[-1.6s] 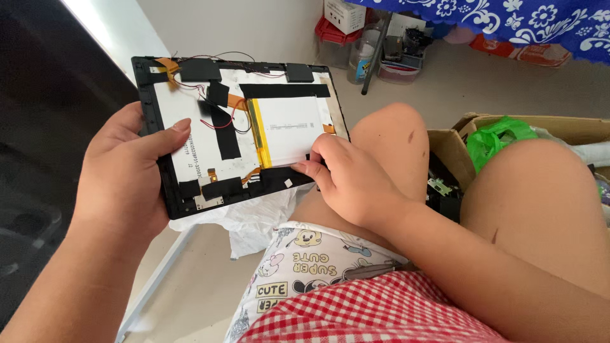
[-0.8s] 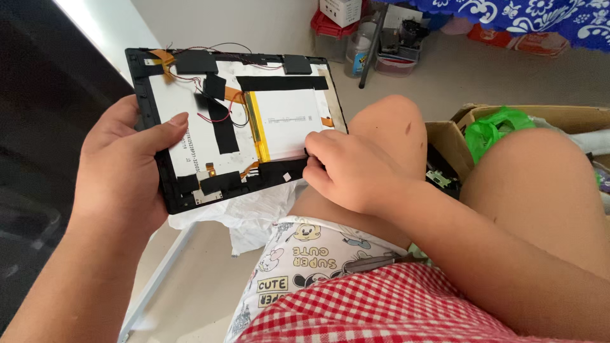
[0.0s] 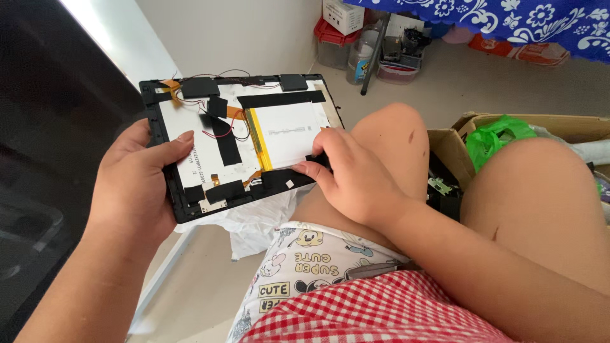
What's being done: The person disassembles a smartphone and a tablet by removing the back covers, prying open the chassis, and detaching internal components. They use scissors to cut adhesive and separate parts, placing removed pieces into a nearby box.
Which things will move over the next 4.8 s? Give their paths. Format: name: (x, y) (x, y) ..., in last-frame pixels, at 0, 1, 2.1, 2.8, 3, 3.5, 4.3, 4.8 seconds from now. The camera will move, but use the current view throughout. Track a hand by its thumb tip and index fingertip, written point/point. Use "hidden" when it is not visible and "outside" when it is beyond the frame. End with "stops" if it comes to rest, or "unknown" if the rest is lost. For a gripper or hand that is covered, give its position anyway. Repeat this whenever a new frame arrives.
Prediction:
opened black tablet: (246, 146) (248, 140) (299, 172) (253, 147) (286, 152) (298, 173) stops
strip of black tape: (315, 158) (317, 153) hidden (456, 146) (448, 161) (431, 179) (399, 172) (394, 180)
left hand: (184, 138)/(190, 123) (189, 137)/(194, 125) (239, 158)/(249, 150) (168, 140)/(181, 127) (203, 138)/(215, 127) (226, 153)/(235, 143) (236, 152)/(243, 145) (233, 154)/(241, 145)
right hand: (299, 169)/(319, 154) (317, 148)/(330, 141) (352, 198)/(367, 198) (460, 126)/(459, 108) (443, 141)/(431, 149) (432, 170)/(430, 159) (411, 176)/(406, 179) (381, 180)/(401, 197)

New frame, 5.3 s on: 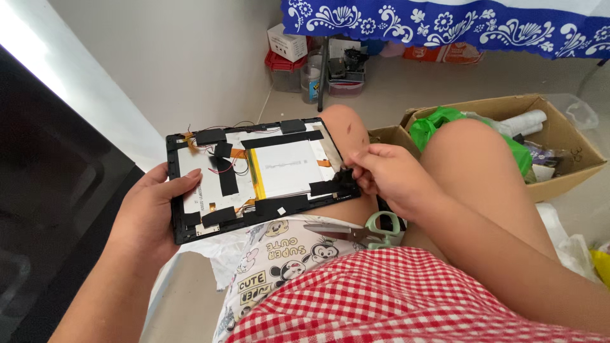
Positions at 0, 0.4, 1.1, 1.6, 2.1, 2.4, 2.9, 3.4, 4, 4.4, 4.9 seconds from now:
opened black tablet: (259, 178) (256, 179) (253, 182) (248, 180) (247, 178) (244, 170) (249, 154) (250, 179) (251, 180) (252, 175) (261, 175)
green-handled scissors: (362, 234) (360, 236) (386, 236) (419, 239) (411, 234) (414, 226) (422, 215) (421, 231) (404, 243) (404, 240) (404, 204)
strip of black tape: (345, 177) (343, 177) (339, 177) (342, 173) (343, 174) (346, 175) (352, 180) (342, 172) (345, 173) (350, 172) (348, 142)
left hand: (195, 173)/(201, 166) (192, 174)/(200, 167) (185, 179)/(196, 172) (179, 180)/(192, 173) (181, 177)/(192, 169) (183, 169)/(189, 153) (179, 161)/(184, 139) (183, 176)/(191, 165) (186, 173)/(195, 168) (186, 161)/(194, 154) (224, 193)/(208, 182)
right hand: (355, 153)/(352, 165) (383, 240)/(373, 216) (395, 252)/(379, 225) (442, 238)/(423, 248) (442, 231)/(419, 236) (444, 221)/(427, 228) (445, 200)/(443, 234) (439, 228)/(430, 240) (412, 250)/(415, 241) (415, 252)/(412, 238) (424, 196)/(409, 218)

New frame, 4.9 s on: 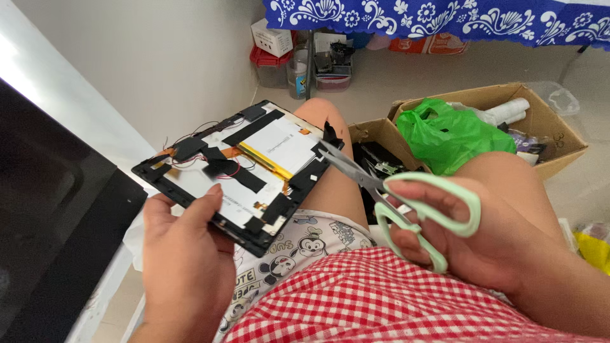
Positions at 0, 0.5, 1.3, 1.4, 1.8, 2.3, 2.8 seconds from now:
opened black tablet: (246, 171) (246, 169) (272, 182) stops
green-handled scissors: (383, 191) (372, 177) (359, 195) (359, 196) (362, 197) (388, 179) (381, 177)
left hand: (209, 191)/(192, 181) (235, 185)/(205, 177) (286, 222)/(245, 188) (285, 222)/(246, 188) (277, 221)/(265, 206) (271, 216)/(254, 212) (277, 215)/(254, 204)
right hand: (406, 184)/(394, 207) (390, 160)/(388, 198) (362, 172)/(347, 198) (363, 173)/(349, 201) (362, 186)/(360, 209) (400, 166)/(397, 191) (396, 158)/(391, 189)

